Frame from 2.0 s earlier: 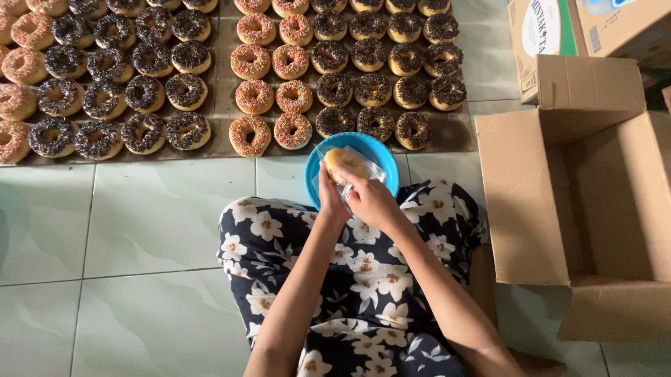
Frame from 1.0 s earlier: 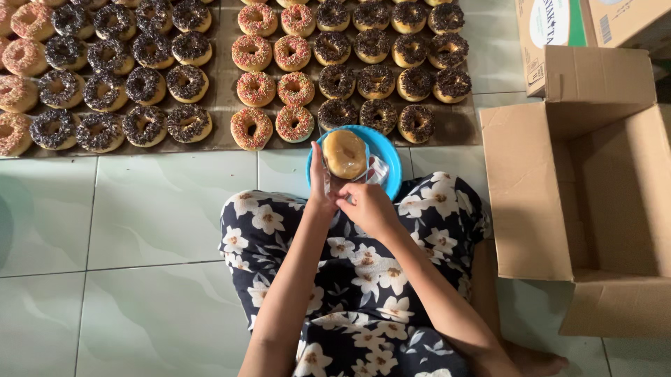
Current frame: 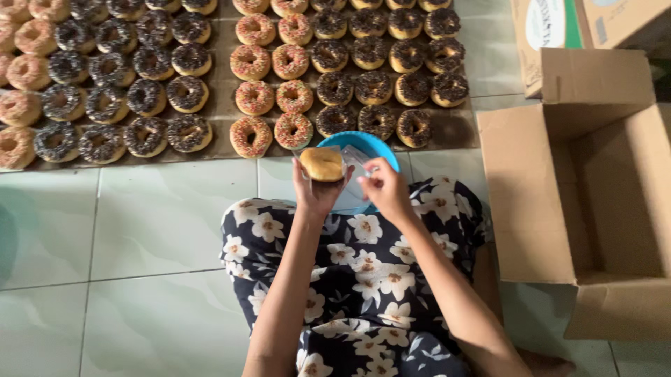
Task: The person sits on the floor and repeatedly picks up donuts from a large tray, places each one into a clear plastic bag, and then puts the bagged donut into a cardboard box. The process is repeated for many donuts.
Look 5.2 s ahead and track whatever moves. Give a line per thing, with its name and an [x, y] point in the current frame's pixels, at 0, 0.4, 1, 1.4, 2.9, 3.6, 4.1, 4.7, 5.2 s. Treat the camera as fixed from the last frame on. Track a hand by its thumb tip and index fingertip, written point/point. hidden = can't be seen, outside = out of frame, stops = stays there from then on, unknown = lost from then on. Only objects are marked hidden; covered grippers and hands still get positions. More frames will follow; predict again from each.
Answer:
chocolate sprinkle donut: [322, 164] [333, 172] [366, 190] [355, 183] [358, 172] [364, 184] [330, 171] [467, 119] hidden
clear plastic bag: [325, 165] [337, 168] [363, 180] [355, 177] [355, 177] [364, 182] [334, 171] [459, 113] hidden
left hand: [292, 161]/[326, 152] [311, 165]/[346, 166] [340, 162]/[343, 163] [325, 153]/[326, 158] [321, 150]/[322, 158] [334, 152]/[359, 155] [290, 151]/[315, 149] [360, 144]/[363, 143] [350, 177]/[338, 160]
right hand: [362, 177]/[365, 174] [346, 179]/[350, 178] [384, 164]/[382, 167] [385, 166]/[384, 163] [380, 146]/[373, 147] [377, 153]/[378, 165] [357, 185]/[359, 185] [458, 130]/[461, 126] [530, 154]/[540, 161]

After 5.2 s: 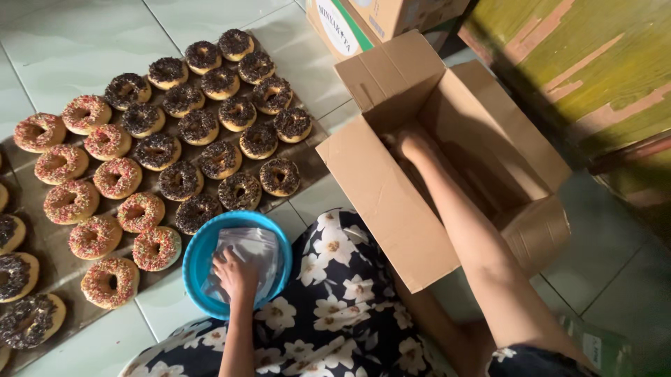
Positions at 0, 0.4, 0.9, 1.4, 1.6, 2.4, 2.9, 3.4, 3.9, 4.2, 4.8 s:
clear plastic bag: hidden hidden hidden [246, 249] [246, 256] [242, 268] [244, 263] [249, 258] [250, 256] [243, 252] [223, 244]
left hand: [250, 257]/[230, 248] [258, 258]/[238, 246] [258, 257]/[257, 259] [248, 260]/[246, 258] [250, 259]/[237, 257] [238, 245]/[240, 244] [245, 247]/[245, 246] [260, 256]/[260, 250] [206, 261]/[213, 242] [219, 255]/[220, 243] [169, 248]/[190, 240]
right hand: [389, 152]/[402, 153] [387, 158]/[393, 158] [382, 122]/[379, 120] [265, 235]/[273, 225] [258, 239]/[261, 237] [246, 273]/[248, 258] [246, 282]/[244, 268] [258, 289]/[255, 265] [237, 294]/[224, 264] [237, 302]/[233, 277] [286, 194]/[284, 145]

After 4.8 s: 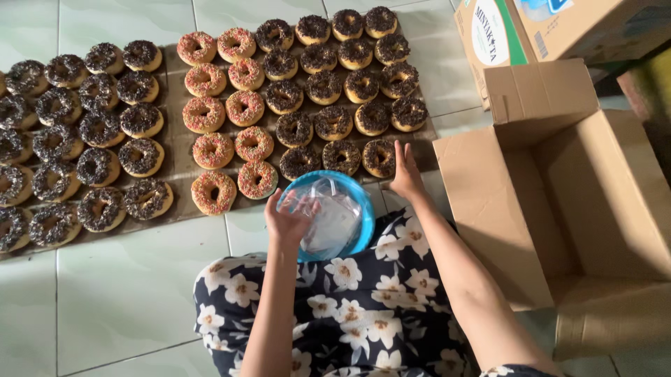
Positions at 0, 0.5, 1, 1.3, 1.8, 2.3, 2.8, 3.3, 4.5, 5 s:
chocolate sprinkle donut: [381, 158] [389, 163] [360, 207] [353, 212] [335, 209] [336, 213] [314, 202] [325, 205] [323, 211] [300, 212]
clear plastic bag: [320, 206] [323, 213] [318, 206] [325, 214] [335, 214] [336, 212] [319, 206] [327, 210] [325, 222] [306, 222]
left hand: [278, 191]/[293, 191] [281, 193]/[301, 192] [270, 201]/[285, 199] [289, 204]/[279, 188] [331, 209]/[335, 197] [337, 216]/[343, 201] [324, 211]/[320, 199] [293, 209]/[319, 200] [290, 204]/[319, 197] [264, 212]/[301, 197]
right hand: [380, 183]/[400, 138] [391, 169]/[423, 145] [375, 219]/[395, 166] [357, 226]/[391, 171] [337, 231]/[383, 189] [353, 235]/[379, 192] [364, 208]/[357, 211] [345, 230]/[346, 228] [323, 268]/[330, 263] [366, 245]/[376, 258]

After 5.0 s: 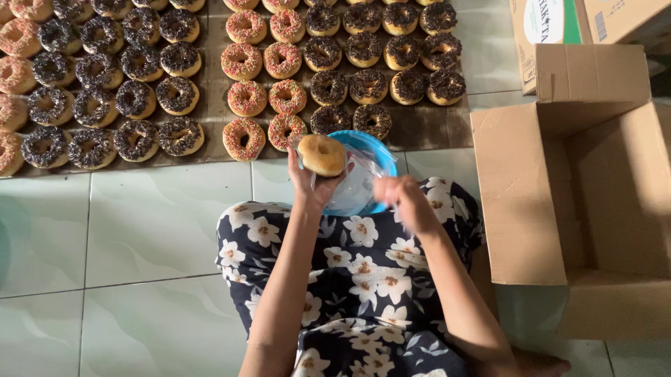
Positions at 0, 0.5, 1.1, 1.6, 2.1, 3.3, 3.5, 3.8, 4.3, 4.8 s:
chocolate sprinkle donut: [322, 155] [341, 159] [374, 182] [362, 181] [360, 173] [381, 182] [378, 183] [356, 172] [438, 131] [549, 142]
clear plastic bag: [326, 165] [344, 162] [369, 170] [363, 170] [359, 174] [380, 180] [378, 181] [359, 171] [432, 124] [548, 143]
left hand: [288, 149]/[324, 141] [310, 152]/[341, 146] [347, 161]/[355, 162] [331, 147]/[332, 152] [327, 140]/[328, 144] [348, 153]/[367, 148] [347, 150]/[370, 152] [316, 148]/[340, 145] [335, 139]/[352, 142] [350, 187]/[334, 159]
right hand: [385, 188]/[392, 202] [357, 183]/[358, 169] [391, 151]/[392, 152] [390, 163]/[388, 159] [394, 164]/[385, 156] [406, 146]/[401, 151] [403, 147]/[401, 147] [436, 148]/[408, 164] [437, 143]/[435, 138] [552, 139]/[562, 145]

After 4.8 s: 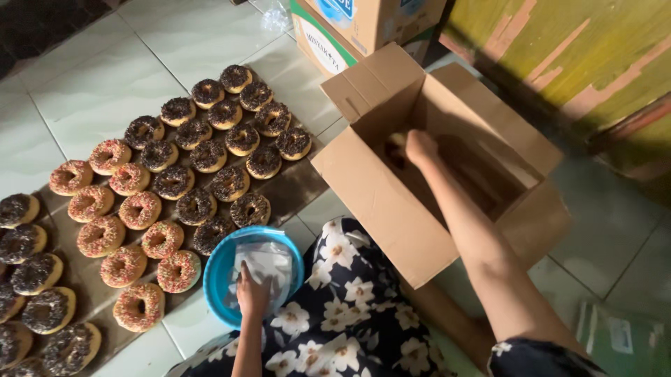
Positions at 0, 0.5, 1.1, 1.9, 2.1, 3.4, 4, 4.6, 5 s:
clear plastic bag: hidden hidden hidden [236, 247] [243, 267] [242, 295] [238, 275] [243, 284] [221, 276]
left hand: [271, 277]/[242, 261] [260, 280]/[233, 262] [243, 271]/[212, 261] [230, 287]/[205, 276] [240, 292]/[216, 274] [235, 273]/[233, 273] [239, 285]/[240, 281] [199, 285]/[186, 274] [177, 275]/[190, 266]
right hand: [396, 146]/[407, 145] [378, 145]/[385, 153] [307, 181]/[315, 186] [267, 257]/[269, 249] [236, 246]/[245, 234] [247, 287]/[244, 274] [266, 294]/[264, 287] [231, 294]/[215, 265] [228, 302]/[225, 295]

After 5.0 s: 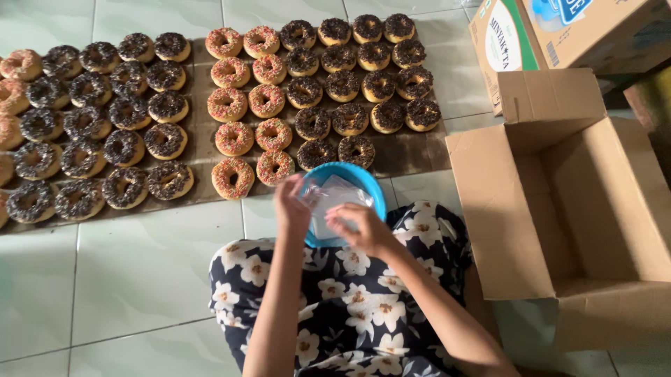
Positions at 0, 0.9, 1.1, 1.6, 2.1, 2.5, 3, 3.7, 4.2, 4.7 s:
chocolate sprinkle donut: [355, 152] [355, 152] [360, 150] [370, 157] [347, 180] [343, 194] [338, 191] [334, 184] [333, 189] [334, 190]
clear plastic bag: [320, 199] [328, 197] [329, 198] [302, 165] [318, 181] [337, 195] [338, 198] [335, 188] [336, 200] [336, 200]
left hand: [289, 179]/[298, 178] [292, 179]/[304, 180] [290, 176]/[305, 177] [256, 176]/[282, 175] [278, 177]/[291, 163] [323, 191]/[329, 184] [336, 201]/[347, 192] [339, 206]/[335, 188] [298, 181]/[339, 174] [301, 178]/[337, 176]
right hand: [326, 223]/[324, 216] [351, 173]/[373, 134] [355, 168]/[378, 134] [387, 164]/[398, 140] [351, 193]/[382, 149] [344, 218]/[373, 176] [348, 216]/[375, 182] [371, 195]/[372, 198] [354, 225]/[343, 216] [338, 239]/[339, 235]

